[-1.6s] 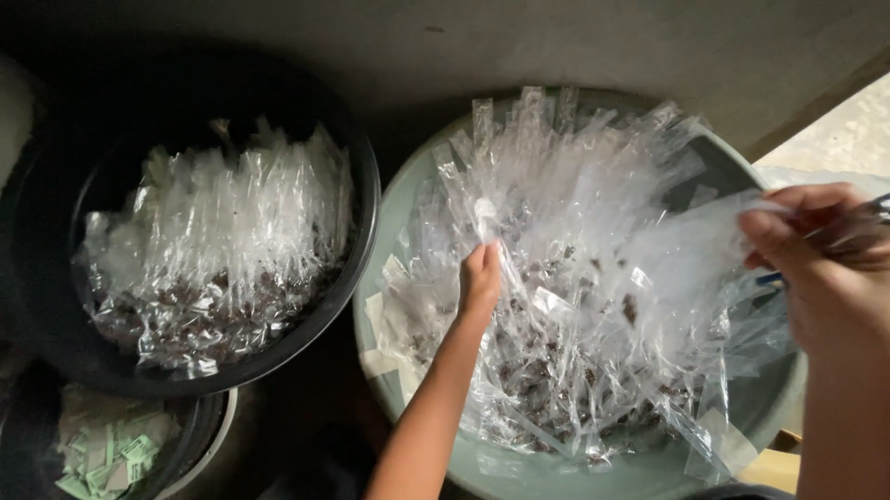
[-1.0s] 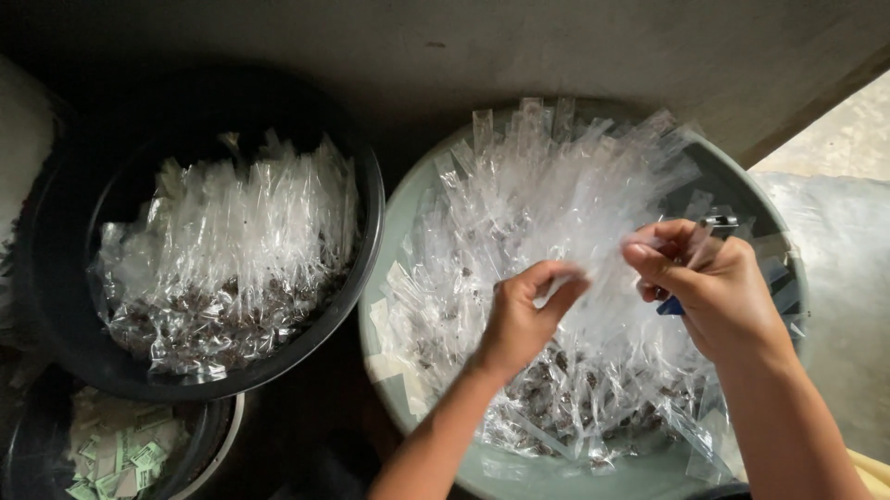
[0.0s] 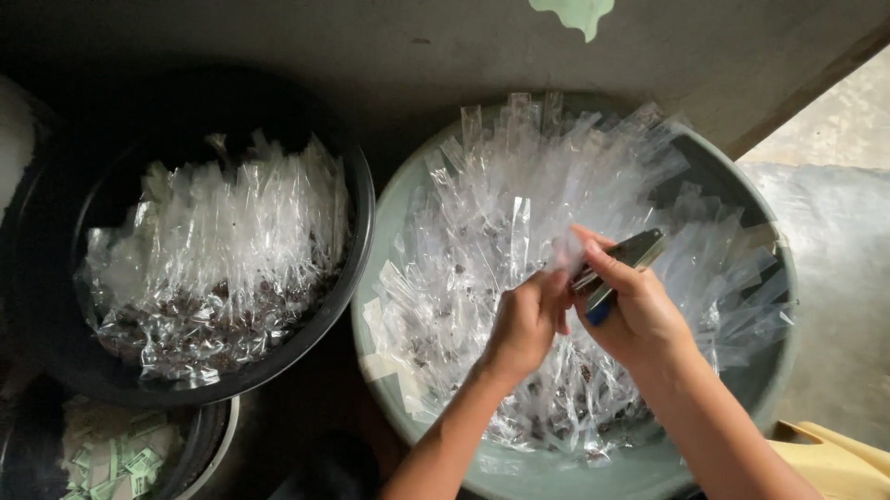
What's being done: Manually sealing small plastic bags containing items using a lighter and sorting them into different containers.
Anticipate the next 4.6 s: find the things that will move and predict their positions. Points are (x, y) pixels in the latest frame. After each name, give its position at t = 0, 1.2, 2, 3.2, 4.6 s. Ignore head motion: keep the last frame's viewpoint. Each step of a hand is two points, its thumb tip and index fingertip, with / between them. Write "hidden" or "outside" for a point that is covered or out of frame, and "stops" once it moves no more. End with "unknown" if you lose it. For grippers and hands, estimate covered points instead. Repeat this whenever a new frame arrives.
small metal stapler with blue end: (619, 271) (691, 248) (571, 214) (605, 266) (672, 263)
bunch of clear plastic sachets: (560, 271) (198, 194) hidden hidden hidden
bunch of clear plastic sachets: hidden hidden hidden (540, 291) (578, 266)
left hand: (574, 278)/(587, 309) (222, 229)/(189, 207) (426, 259)/(422, 260) (525, 286)/(518, 295) (483, 266)/(484, 267)
right hand: (595, 237)/(580, 230) (676, 202)/(664, 220) (541, 220)/(545, 213) (560, 286)/(546, 252) (623, 278)/(625, 272)

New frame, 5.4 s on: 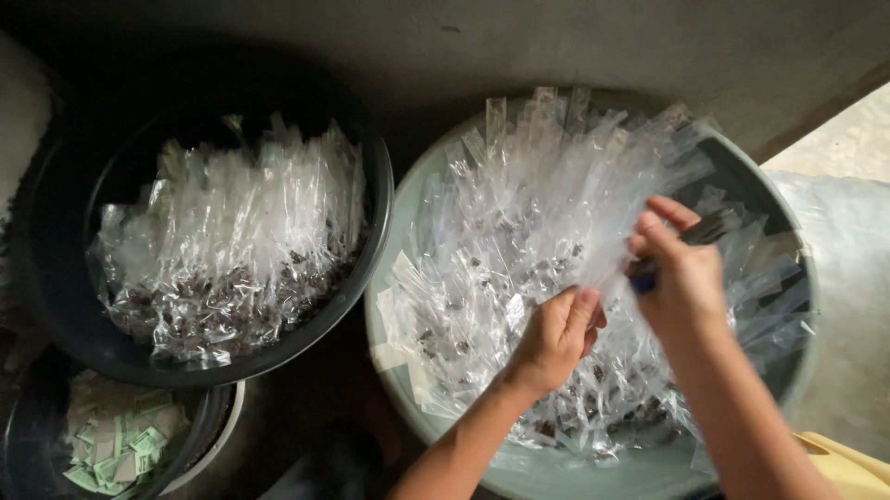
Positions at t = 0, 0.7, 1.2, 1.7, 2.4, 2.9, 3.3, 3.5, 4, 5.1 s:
small metal stapler with blue end: (679, 247) (729, 246) (565, 280) (611, 248) (645, 264) (673, 252) (656, 257) (660, 264) (718, 250) (672, 267)
bunch of clear plastic sachets: (601, 278) (526, 332) (236, 241) hidden hidden hidden hidden hidden hidden hidden
bunch of clear plastic sachets: hidden hidden hidden hidden (576, 277) (596, 281) (583, 288) (582, 288) (620, 325) (595, 297)
left hand: (593, 290)/(602, 329) (525, 322)/(525, 322) (267, 260)/(248, 236) (455, 226)/(439, 224) (570, 274)/(562, 251) (576, 306)/(580, 282) (557, 284)/(570, 281) (549, 283)/(572, 285) (593, 391)/(580, 405) (589, 302)/(600, 288)
right hand: (635, 224)/(634, 213) (758, 178)/(720, 226) (544, 289)/(556, 305) (574, 242)/(583, 236) (598, 262)/(597, 254) (630, 246)/(624, 236) (611, 261)/(602, 221) (613, 268)/(611, 260) (667, 270)/(665, 253) (624, 274)/(620, 266)

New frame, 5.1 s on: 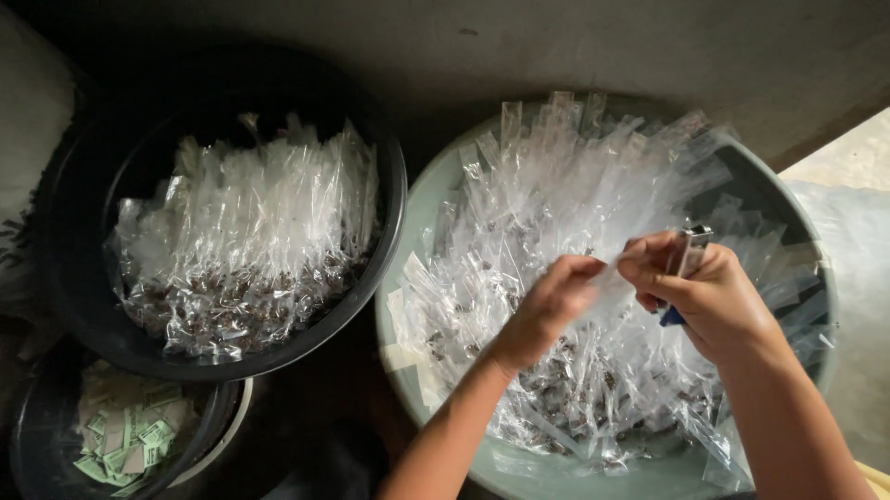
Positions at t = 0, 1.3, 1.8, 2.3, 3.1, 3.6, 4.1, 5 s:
small metal stapler with blue end: (684, 267) (727, 248) (567, 233) (694, 221) (629, 280) (668, 277) (768, 259) (673, 265)
bunch of clear plastic sachets: (606, 294) (248, 162) hidden hidden hidden hidden hidden hidden
bunch of clear plastic sachets: hidden hidden hidden (618, 243) (575, 279) (585, 297) (636, 290) (597, 283)
left hand: (601, 298)/(612, 286) (270, 207)/(242, 174) (406, 235)/(401, 221) (523, 223)/(530, 219) (570, 262)/(564, 256) (555, 265)/(582, 294) (515, 322)/(526, 312) (573, 231)/(563, 227)
right hand: (636, 272)/(632, 264) (707, 223)/(703, 225) (549, 244)/(558, 243) (647, 209)/(649, 211) (588, 296)/(584, 265) (614, 284)/(608, 271) (708, 266)/(711, 271) (620, 279)/(614, 231)

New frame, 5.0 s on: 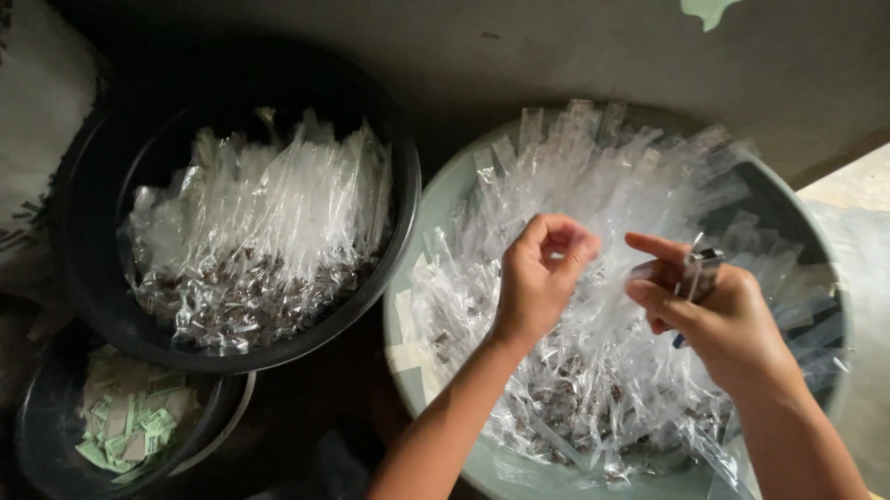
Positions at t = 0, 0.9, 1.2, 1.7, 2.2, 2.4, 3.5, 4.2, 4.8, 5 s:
small metal stapler with blue end: (694, 283) (663, 298) (658, 291) (744, 267) (466, 306) (494, 299) (703, 278) (667, 300) (666, 300) (676, 297)
bunch of clear plastic sachets: (615, 299) (620, 297) (601, 317) (365, 176) (231, 232) hidden hidden hidden hidden hidden
bunch of clear plastic sachets: hidden hidden hidden hidden hidden hidden (614, 299) (579, 329) (586, 319) (586, 315)
left hand: (594, 246)/(583, 241) (613, 307)/(620, 343) (611, 338)/(611, 354) (352, 237)/(341, 217) (267, 238)/(236, 213) (385, 261)/(378, 248) (537, 288)/(549, 292) (501, 270)/(514, 243) (537, 270)/(540, 282) (569, 313)/(576, 305)
right hand: (639, 295)/(633, 246) (648, 253)/(645, 235) (659, 234)/(625, 271) (762, 213)/(729, 241) (461, 321)/(473, 315) (481, 312)/(490, 312) (658, 264)/(662, 267) (616, 307)/(615, 308) (609, 314)/(601, 275) (619, 302)/(608, 279)

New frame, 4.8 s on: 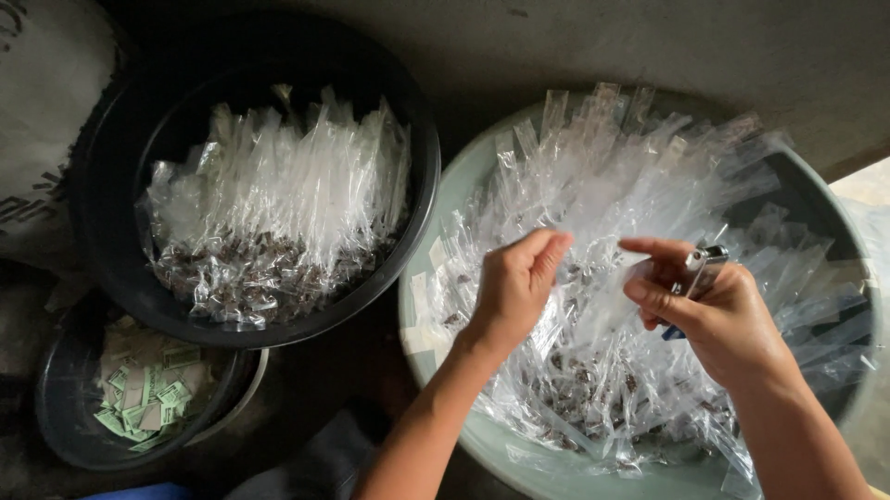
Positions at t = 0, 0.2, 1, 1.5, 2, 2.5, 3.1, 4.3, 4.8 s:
small metal stapler with blue end: (697, 278) (707, 276) (756, 274) (734, 271) (731, 281) (744, 253) (706, 269) (683, 272) (727, 270)
bunch of clear plastic sachets: (612, 296) (612, 292) (623, 282) (632, 292) (638, 302) (642, 279) (633, 338) hidden hidden
left hand: (566, 243)/(567, 257) (595, 289)/(603, 281) (464, 253)/(462, 262) (586, 238)/(590, 238) (613, 277)/(627, 275) (630, 299)/(635, 331) (645, 351)/(635, 367) (541, 216)/(505, 190) (588, 208)/(596, 214)
right hand: (636, 291)/(629, 252) (647, 279)/(636, 257) (687, 277)/(691, 268) (669, 275)/(666, 226) (669, 297)/(655, 267) (691, 241)/(693, 226) (712, 215)/(686, 273) (640, 271)/(640, 265) (666, 267)/(663, 243)

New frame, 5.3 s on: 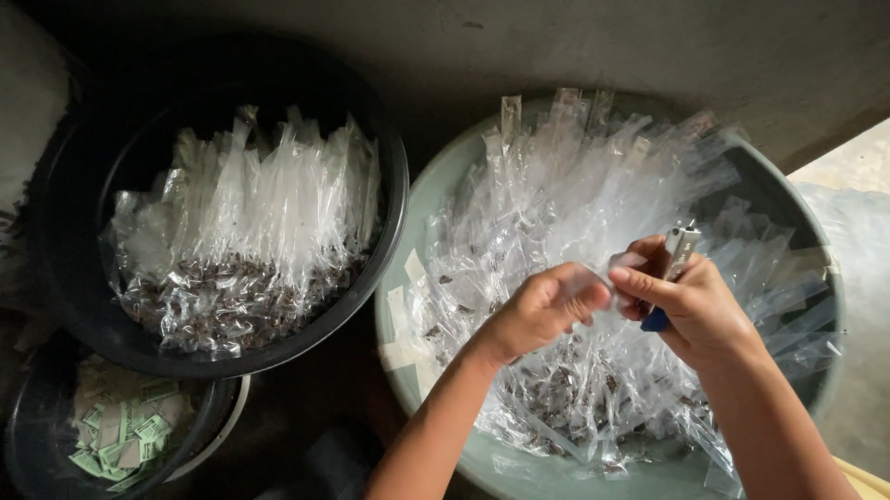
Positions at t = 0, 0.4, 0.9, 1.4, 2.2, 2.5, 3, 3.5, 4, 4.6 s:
small metal stapler with blue end: (670, 269) (678, 270) (671, 283) (759, 255) (793, 262) (725, 267) (707, 271) (702, 278) (721, 254) (656, 270)
bunch of clear plastic sachets: (605, 289) (604, 295) (596, 308) (649, 317) (664, 288) (639, 297) (623, 299) (621, 310) (629, 283) (616, 326)
left hand: (599, 303)/(610, 298) (593, 295)/(605, 310) (560, 270)/(615, 336) (613, 379)/(615, 384) (532, 167)/(525, 163) (612, 240)/(599, 218) (606, 269)/(616, 294) (606, 307)/(621, 309) (622, 303)/(625, 336) (624, 332)/(631, 363)
right hand: (621, 277)/(621, 277) (631, 269)/(626, 265) (620, 312)/(606, 274) (701, 274)/(704, 260) (717, 267)/(725, 254) (663, 285)/(657, 235) (649, 280)/(657, 292) (646, 295)/(645, 294) (671, 245)/(659, 220) (649, 224)/(641, 273)

